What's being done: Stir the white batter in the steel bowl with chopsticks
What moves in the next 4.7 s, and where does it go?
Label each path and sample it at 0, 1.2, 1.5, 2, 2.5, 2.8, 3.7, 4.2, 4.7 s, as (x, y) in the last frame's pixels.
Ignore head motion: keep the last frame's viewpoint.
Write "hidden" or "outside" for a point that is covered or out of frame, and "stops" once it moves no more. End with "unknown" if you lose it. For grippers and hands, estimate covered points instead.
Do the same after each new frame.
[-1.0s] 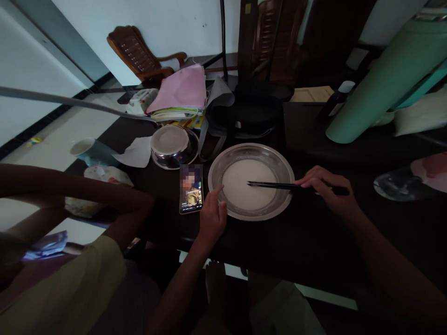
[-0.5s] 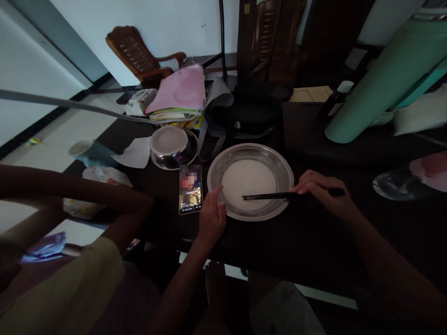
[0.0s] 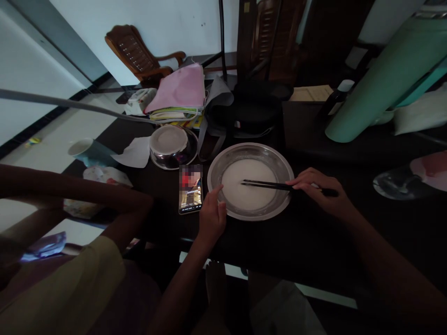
pair of black chopsticks: (290, 187) (301, 190) (297, 187) (300, 193) (290, 189) (290, 192) (296, 186) (301, 192) (289, 191)

